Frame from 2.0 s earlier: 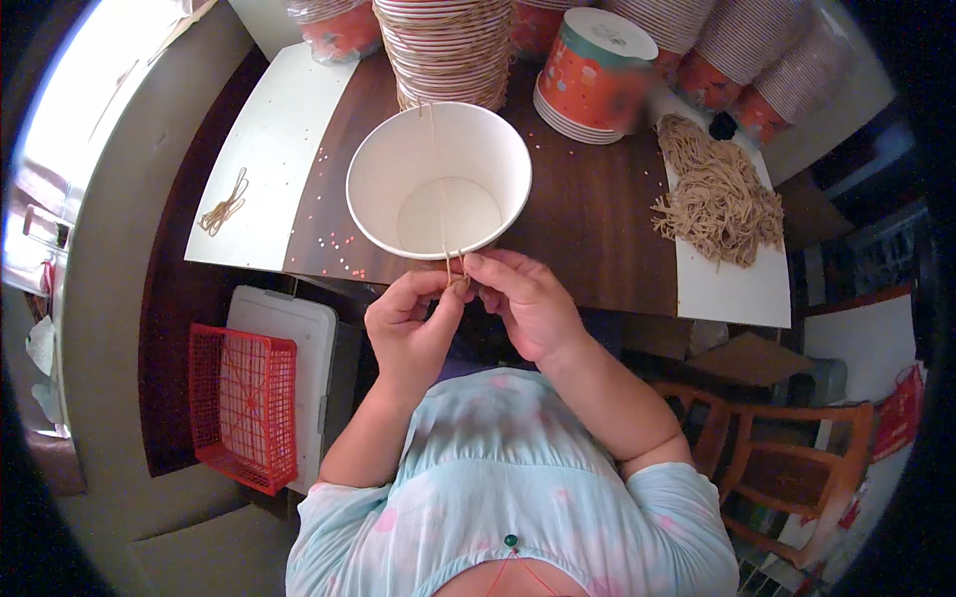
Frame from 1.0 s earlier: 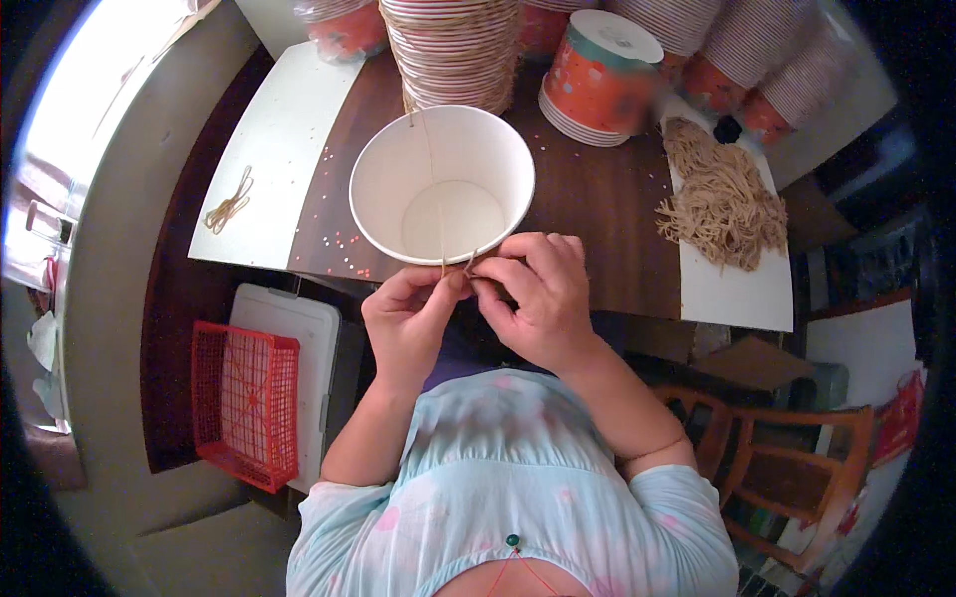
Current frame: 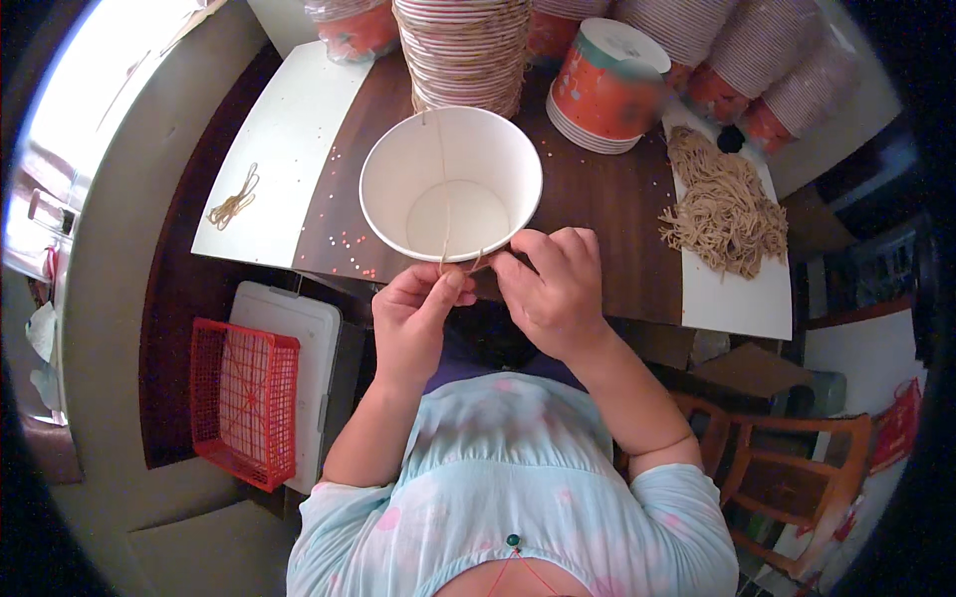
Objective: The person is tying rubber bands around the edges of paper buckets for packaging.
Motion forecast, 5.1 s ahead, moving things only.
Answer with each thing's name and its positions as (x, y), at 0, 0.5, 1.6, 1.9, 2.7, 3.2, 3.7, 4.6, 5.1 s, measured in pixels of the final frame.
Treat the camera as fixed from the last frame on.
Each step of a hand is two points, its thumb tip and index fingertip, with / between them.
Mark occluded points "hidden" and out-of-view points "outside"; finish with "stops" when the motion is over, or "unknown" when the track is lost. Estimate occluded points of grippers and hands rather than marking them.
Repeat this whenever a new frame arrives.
orange Halloween paper bucket: (451, 185) (450, 184) (457, 175) (458, 171) hidden outside outside stops
orange Halloween paper bucket: (608, 82) (608, 82) (608, 82) (608, 82) (608, 82) (608, 82) (612, 73) outside (655, 133)
tan twine string: (444, 251) (440, 255) (412, 253) (421, 204) (421, 204) hidden hidden hidden hidden
left hand: (450, 273)/(460, 270) (463, 305)/(455, 301) (417, 298)/(415, 312) (333, 273)/(352, 249) unknown
right hand: (504, 267)/(499, 259) (478, 295)/(473, 279) (506, 152)/(514, 81) (508, 99)/(499, 84) unknown

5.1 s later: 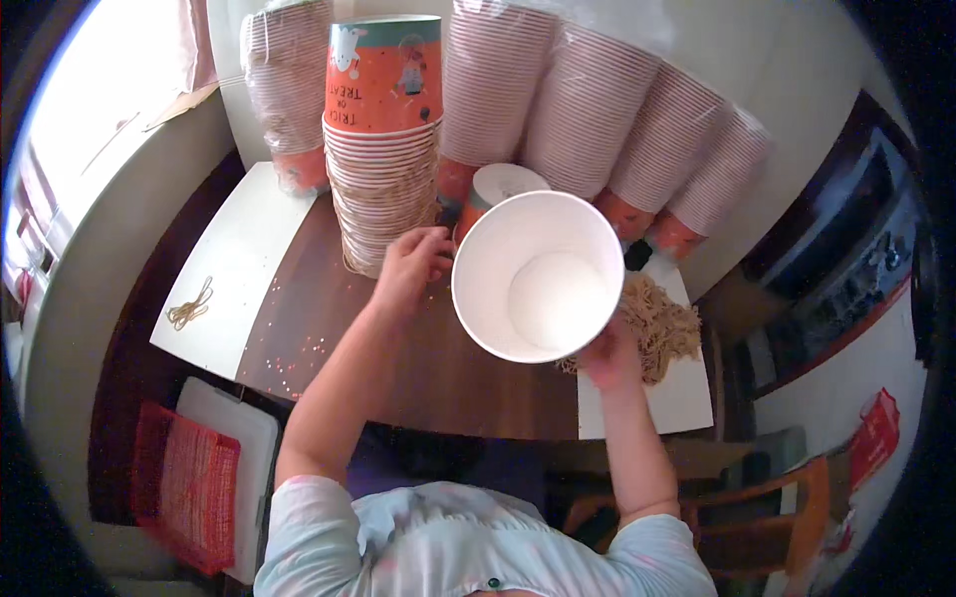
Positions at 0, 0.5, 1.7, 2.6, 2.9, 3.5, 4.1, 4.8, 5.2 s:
orange Halloween paper bucket: (538, 276) (459, 335) (439, 339) stops
tan twine string: hidden hidden hidden hidden (621, 254) (645, 179) (541, 418) (502, 449) (465, 446)
left hand: (442, 239)/(447, 239) (390, 308)/(402, 282) outside outside outside outside (466, 475)/(481, 474) (443, 460)/(451, 477) (421, 449)/(437, 460)
right hand: (609, 308)/(592, 294) (528, 355)/(520, 342) (591, 301)/(597, 300) (597, 282)/(600, 284) (635, 223)/(629, 229) (655, 179)/(653, 190) (592, 387)/(593, 388) (439, 480)/(430, 437) (458, 449)/(457, 444)

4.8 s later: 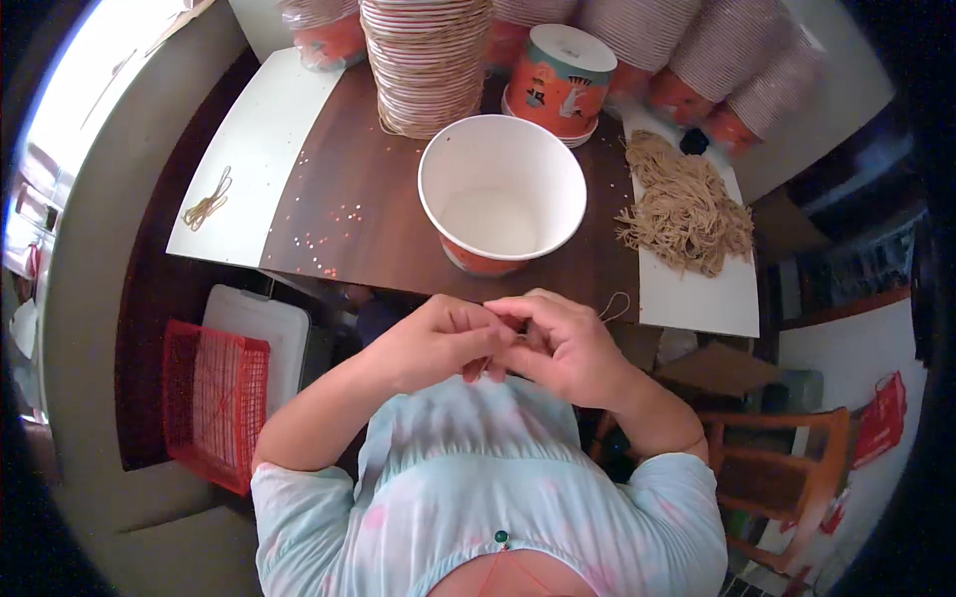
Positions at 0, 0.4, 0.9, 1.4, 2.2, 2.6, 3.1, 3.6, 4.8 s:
orange Halloween paper bucket: (500, 194) (500, 194) (500, 194) (500, 194) (500, 203) (501, 204) (512, 204) (518, 163) (520, 173)
tan twine string: (575, 321) (531, 318) (578, 313) (556, 236) (574, 263) (577, 263) (591, 263) (599, 223) (485, 241)
left hand: (507, 334)/(515, 356) (480, 322)/(496, 336) (494, 344)/(494, 349) (450, 225)/(446, 205) (433, 137)/(449, 138) (434, 140)/(449, 139) (441, 155)/(447, 159) (432, 210)/(445, 219) (469, 257)/(475, 229)
right hand: (500, 359)/(492, 306) (523, 321)/(524, 314) (503, 353)/(490, 309) (525, 237)/(529, 227) (469, 147)/(477, 157) (465, 147)/(473, 157) (458, 157)/(465, 166) (551, 184)/(550, 174) (483, 268)/(485, 259)

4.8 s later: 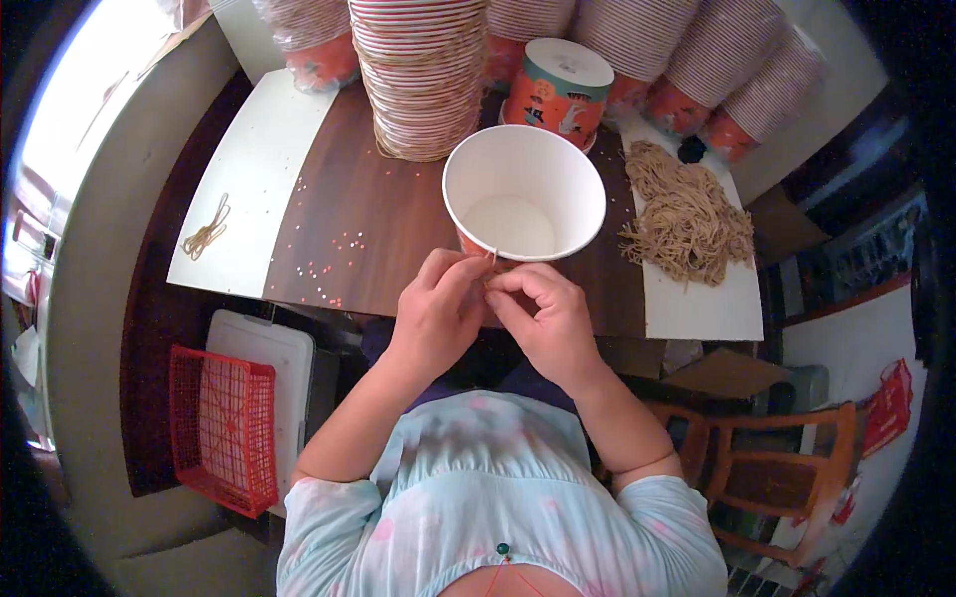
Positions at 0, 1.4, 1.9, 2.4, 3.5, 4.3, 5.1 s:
orange Halloween paper bucket: (523, 196) (462, 186) (461, 186) (447, 187) (449, 186) (450, 185) (427, 193)
tan twine string: (491, 269) (461, 261) (457, 266) (455, 267) (449, 268) (457, 261) (446, 269)
left hand: (476, 284)/(481, 257) (450, 268)/(453, 271) (453, 271)/(458, 268) (451, 273)/(453, 274) (446, 279)/(438, 278) (453, 272)/(442, 267) (445, 278)/(448, 280)
right hand: (490, 296)/(492, 287) (479, 264)/(466, 257) (476, 265)/(463, 261) (474, 266)/(464, 263) (469, 265)/(458, 251) (472, 270)/(470, 260) (458, 271)/(450, 268)

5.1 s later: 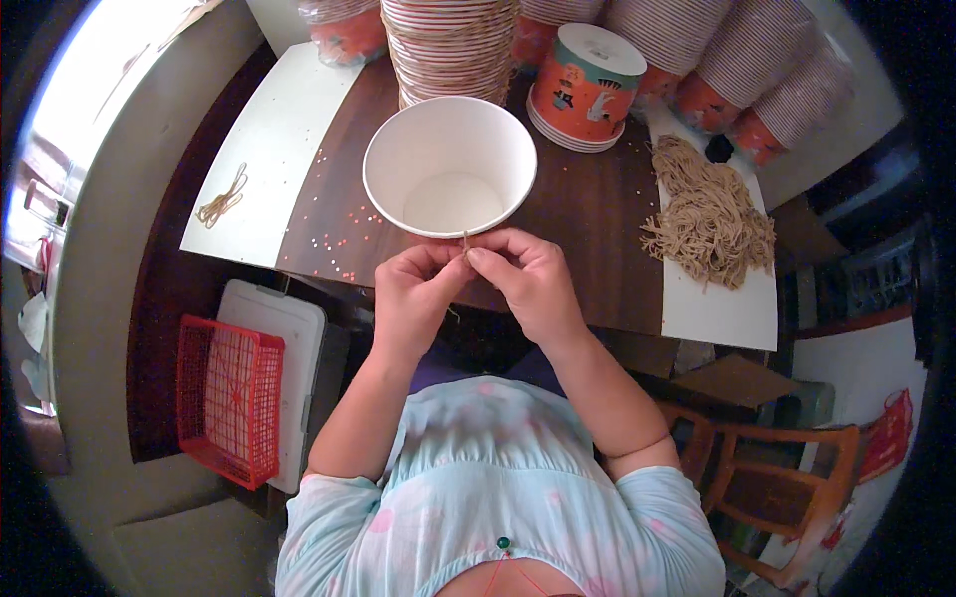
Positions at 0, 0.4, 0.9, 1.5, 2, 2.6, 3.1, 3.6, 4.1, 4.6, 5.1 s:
orange Halloween paper bucket: (450, 169) (437, 173) (437, 169) (439, 167) (444, 169) (434, 175) (432, 176) (435, 181) (445, 184) (545, 206) (539, 208)
tan twine string: (465, 248) (464, 251) (465, 250) (463, 246) (462, 247) (459, 251) (452, 264) (461, 284) (493, 302) (503, 333) (490, 326)
left hand: (462, 257)/(466, 259) (452, 255)/(455, 257) (454, 252)/(458, 254) (460, 263)/(449, 245) (457, 263)/(455, 255) (445, 263)/(445, 258) (445, 283)/(453, 276) (461, 320)/(469, 317) (477, 367)/(491, 349) (367, 360)/(375, 377) (457, 284)/(495, 316)
right hand: (477, 251)/(469, 247) (478, 242)/(467, 247) (482, 241)/(470, 242) (485, 240)/(474, 247) (480, 239)/(470, 244) (478, 241)/(486, 239) (486, 252)/(493, 229) (465, 261)/(460, 253) (498, 240)/(494, 239) (621, 269)/(620, 234) (496, 333)/(491, 300)

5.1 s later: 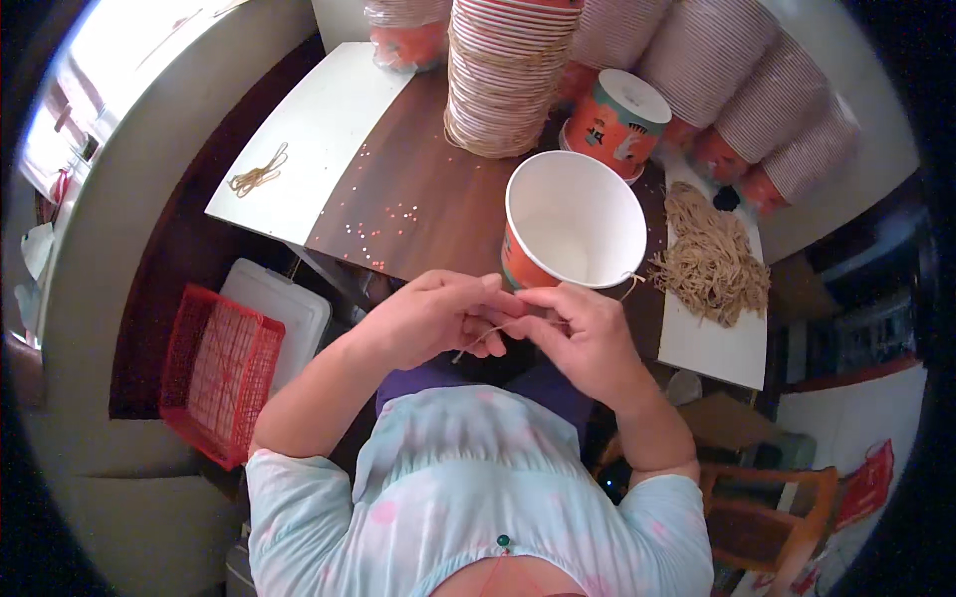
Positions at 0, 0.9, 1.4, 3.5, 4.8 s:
tan twine string: (515, 319) (556, 305) (558, 315) (593, 302) (593, 307)
left hand: (493, 278)/(519, 312) (472, 328)/(483, 297) (469, 320)/(484, 282) (499, 330)/(505, 288) (495, 336)/(497, 343)
right hand: (520, 327)/(519, 296) (507, 511)/(508, 458) (683, 532)/(690, 503) (513, 339)/(513, 329) (514, 340)/(520, 328)

